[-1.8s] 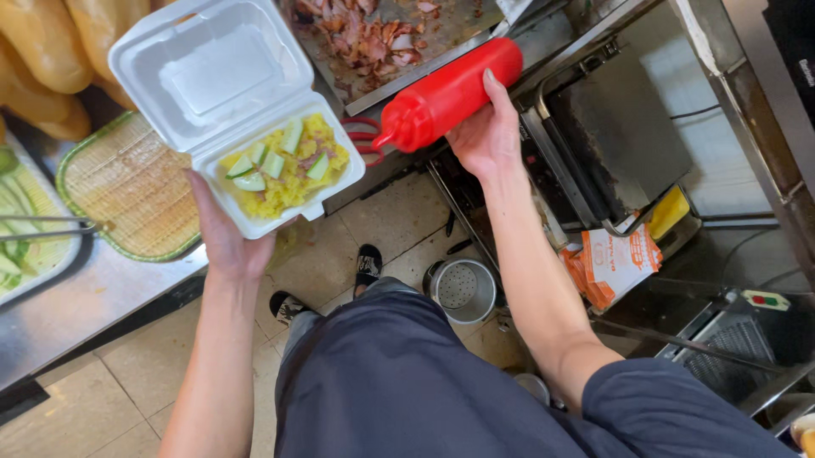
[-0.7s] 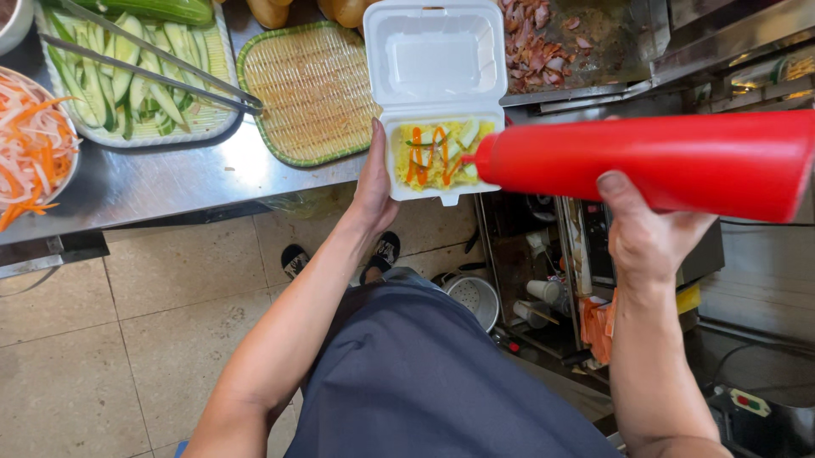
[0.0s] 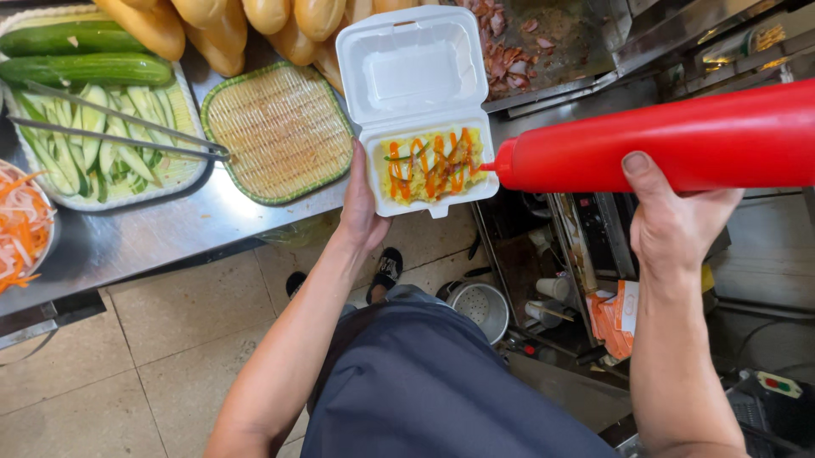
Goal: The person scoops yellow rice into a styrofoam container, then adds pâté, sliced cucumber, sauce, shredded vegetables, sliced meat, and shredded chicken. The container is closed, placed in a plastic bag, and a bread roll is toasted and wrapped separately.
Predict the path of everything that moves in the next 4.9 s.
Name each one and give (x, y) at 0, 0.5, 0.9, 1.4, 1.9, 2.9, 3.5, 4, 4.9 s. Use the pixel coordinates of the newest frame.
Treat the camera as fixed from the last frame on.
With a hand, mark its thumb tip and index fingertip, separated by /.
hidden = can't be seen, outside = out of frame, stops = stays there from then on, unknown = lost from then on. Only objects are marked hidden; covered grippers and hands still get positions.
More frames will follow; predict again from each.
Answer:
white styrofoam clamshell container: (419, 117) (470, 70) (434, 59) (280, 138) (281, 120) (1, 160) outside outside outside
red squeeze bottle: (656, 148) (612, 113) (637, 80) (604, 101) stops
metal tongs: (125, 125) (125, 125) (125, 125) (125, 125) (125, 125) hidden (50, 168) (14, 168) outside
left hand: (356, 144)/(397, 129) (405, 95)/(439, 83) (378, 93)/(415, 71) (229, 197)/(261, 158) (232, 162)/(265, 156) outside outside outside outside
right hand: (637, 153)/(695, 119) (666, 115)/(610, 106) (613, 94)/(606, 75) (413, 141)/(388, 146) (364, 140)/(342, 151) (202, 167)/(192, 125) (105, 180)/(60, 143) (38, 186)/(1, 160) (34, 274)/outside

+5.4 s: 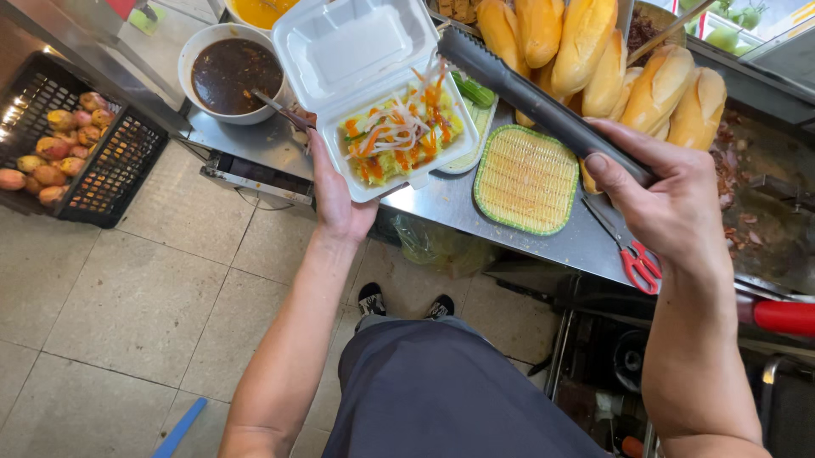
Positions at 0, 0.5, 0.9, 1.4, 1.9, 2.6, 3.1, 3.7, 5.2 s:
white styrofoam clamshell container: (376, 87) (228, 118) (298, 90) (385, 30) outside outside outside outside outside
metal tongs: (548, 109) (428, 92) (416, 126) (550, 52) outside outside outside outside outside
portion of shredded carrot and radish: (395, 127) (261, 160) (327, 138) (412, 66) (372, 8) outside (358, 2) outside (392, 38)
round slice of pork roll: hidden hidden hidden hidden outside outside outside (281, 11) (367, 44)
left hand: (310, 135)/(350, 105) (167, 180)/(209, 135) (239, 144)/(276, 108) (326, 75)/(358, 45) (279, 25)/outside (244, 7)/outside (257, 12)/outside (196, 25)/outside (289, 26)/(336, 16)
right hand: (585, 158)/(593, 116) (461, 132)/(461, 105) (471, 156)/(466, 119) (583, 96)/(587, 65) (494, 4)/outside outside outside outside (532, 13)/outside

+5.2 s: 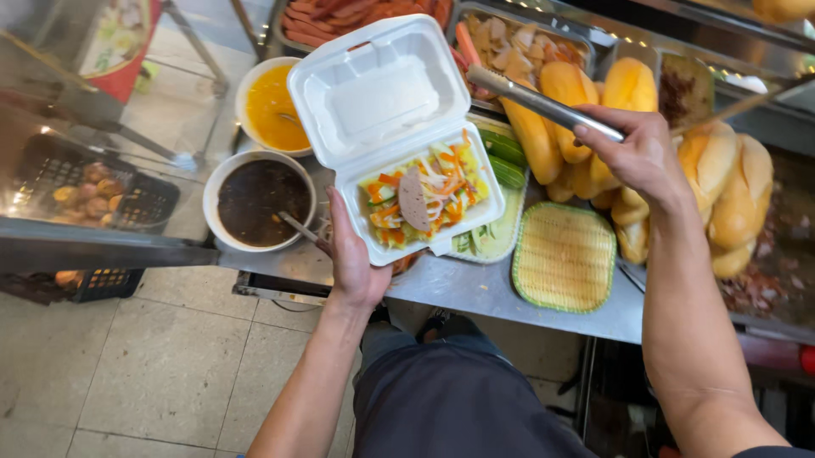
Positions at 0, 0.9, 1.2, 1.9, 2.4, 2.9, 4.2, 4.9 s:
white styrofoam clamshell container: (399, 141) (570, 241) (589, 245) (604, 250) stops
metal tongs: (545, 106) (732, 325) (702, 319) (668, 313) (673, 312) (676, 315) (760, 296) (760, 296)
red-handled scissors: (690, 321) (690, 321) (690, 321) (690, 321) (690, 321) (690, 321) (665, 313) (609, 332)
portion of shredded carrot and radish: (437, 187) (609, 283) (619, 294) stops
round slice of pork roll: (413, 200) (591, 277) (606, 281) stops
pink sausage strips: (467, 48) (668, 255) (636, 266) (603, 277) (604, 277) (587, 254) (608, 263) (606, 272)
left hand: (330, 192)/(372, 161) (526, 238)/(527, 251) (554, 249)/(533, 250) (581, 253)/(569, 241) (584, 250)/(577, 240) (582, 235)/(579, 231) (603, 260)/(595, 248) (601, 266)/(595, 260)
right hand: (577, 131)/(577, 111) (765, 360)/(764, 334) (735, 352)/(729, 327) (696, 344)/(693, 320) (702, 346)/(702, 322) (703, 349)/(701, 324) (697, 353)/(700, 318) (638, 343)/(595, 342)

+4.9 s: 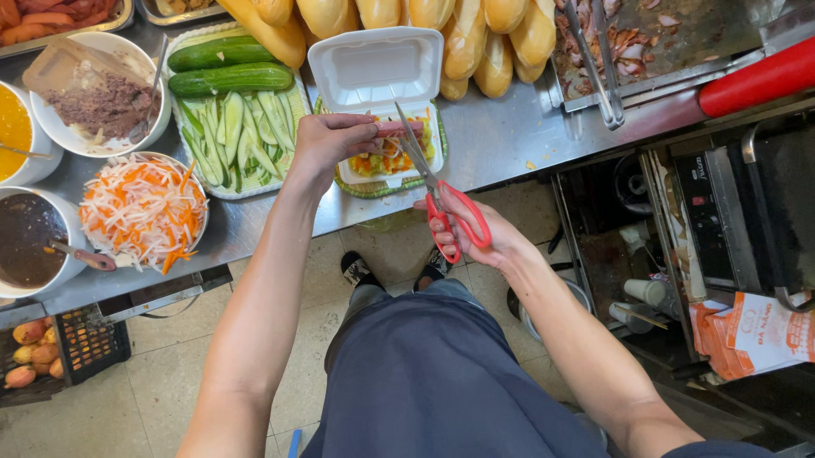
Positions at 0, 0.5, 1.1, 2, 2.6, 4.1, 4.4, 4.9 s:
white styrofoam clamshell container: (381, 107) (381, 107) (381, 107) (318, 114) (306, 96) (568, 9) (558, 14) (573, 29)
metal tongs: (595, 61) (595, 61) (595, 61) (595, 61) (595, 61) (742, 69) (765, 80) (736, 70)
red-handled scissors: (433, 188) (428, 195) (471, 145) (439, 129) (423, 122) stops
portion of shredded carrot and radish: (395, 147) (395, 147) (395, 147) (334, 164) (307, 153) (608, 55) hidden hidden
round slice of pork roll: (375, 142) (375, 142) (375, 142) (309, 167) (283, 161) (550, 59) (539, 64) (538, 75)
pink sausage strips: (393, 129) (401, 125) (402, 126) (356, 133) (351, 125) (590, 35) (569, 39) (570, 60)
pale piece of grilled meat: hidden hidden hidden hidden hidden (678, 24) (616, 46) (565, 95)
left hand: (373, 127)/(374, 123) (386, 131)/(387, 129) (332, 135)/(327, 142) (271, 157)/(309, 130) (235, 137)/(293, 110) (496, 43)/(539, 29) (490, 41)/(532, 29) (497, 50)/(539, 42)
right hand: (446, 187)/(418, 206) (441, 197)/(415, 216) (451, 167)/(471, 143) (418, 157)/(428, 122) (463, 124)/(472, 102) (755, 98)/(757, 82) (800, 110)/(789, 78) (763, 115)/(771, 69)

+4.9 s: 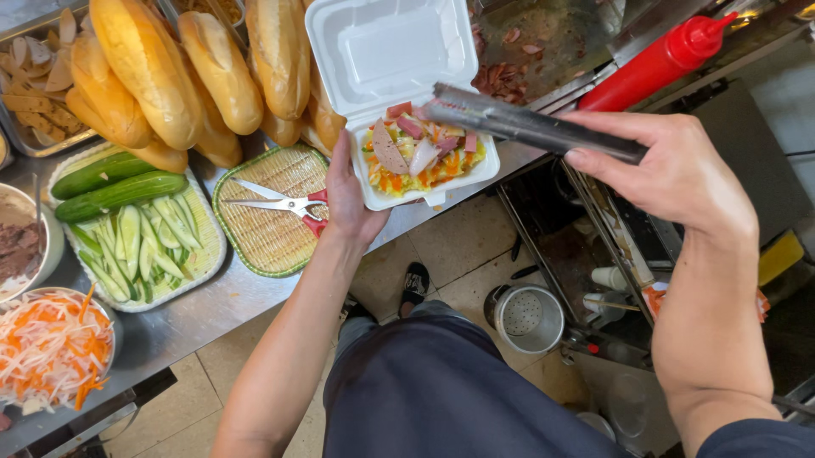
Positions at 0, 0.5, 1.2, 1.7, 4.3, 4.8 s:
white styrofoam clamshell container: (407, 102) (405, 90) (409, 82) (404, 86) outside outside
metal tongs: (537, 126) (554, 97) (584, 93) (598, 87) hidden hidden
round slice of pork roll: (387, 149) (391, 139) (400, 131) (396, 134) outside outside
pink sausage strips: (420, 125) (434, 106) (440, 98) (431, 99) outside outside
pale piece of grilled meat: (424, 156) (426, 144) (434, 134) (429, 135) outside outside
pink pieces of grilled meat: hidden (503, 83) (508, 77) (482, 63) outside outside
left hand: (345, 133)/(388, 114) (349, 123)/(388, 103) (361, 119)/(398, 98) (352, 122)/(390, 99) outside outside
right hand: (577, 157)/(574, 114) (568, 113)/(570, 94) (602, 104)/(602, 90) (653, 103)/(629, 83) unknown

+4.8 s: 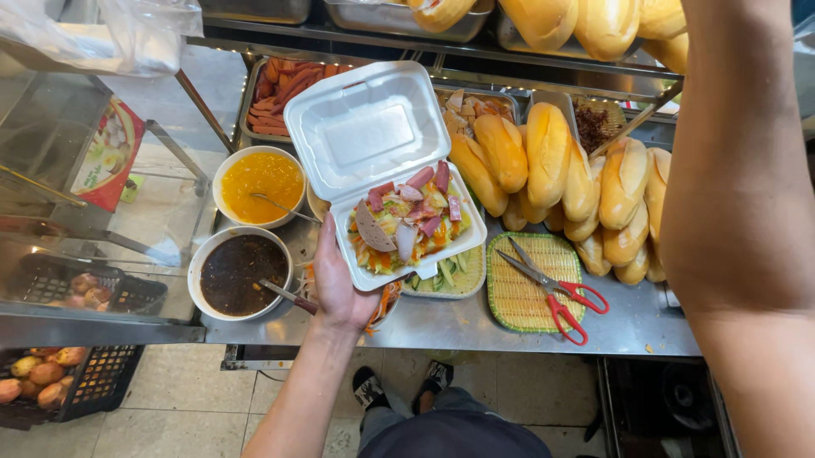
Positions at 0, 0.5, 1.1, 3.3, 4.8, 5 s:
white styrofoam clamshell container: (387, 176) (389, 194) (402, 211) (388, 182) (435, 228) (451, 230)
metal tongs: hidden (526, 223) (552, 255) hidden (552, 280) (625, 242)
round slice of pork roll: (372, 228) (379, 241) (389, 261) (377, 241) (423, 280) (438, 283)
pink sausage strips: (414, 191) (431, 222) (400, 229) (422, 190) (467, 229) (482, 231)
pale piece of grilled meat: (406, 239) (413, 252) (422, 278) (409, 252) (461, 295) (476, 297)
clump of shredded chicken: hidden (397, 200) (425, 236) (411, 218) (450, 262) (472, 261)
left hand: (329, 215)/(365, 188) (334, 227)/(378, 202) (347, 241)/(387, 220) (332, 221)/(372, 197) (384, 265)/(419, 236) (405, 269)/(434, 238)
right hand: outside (572, 242)/(559, 211) (583, 285)/(580, 251) outside (597, 306)/(592, 268) (658, 276)/(656, 240)

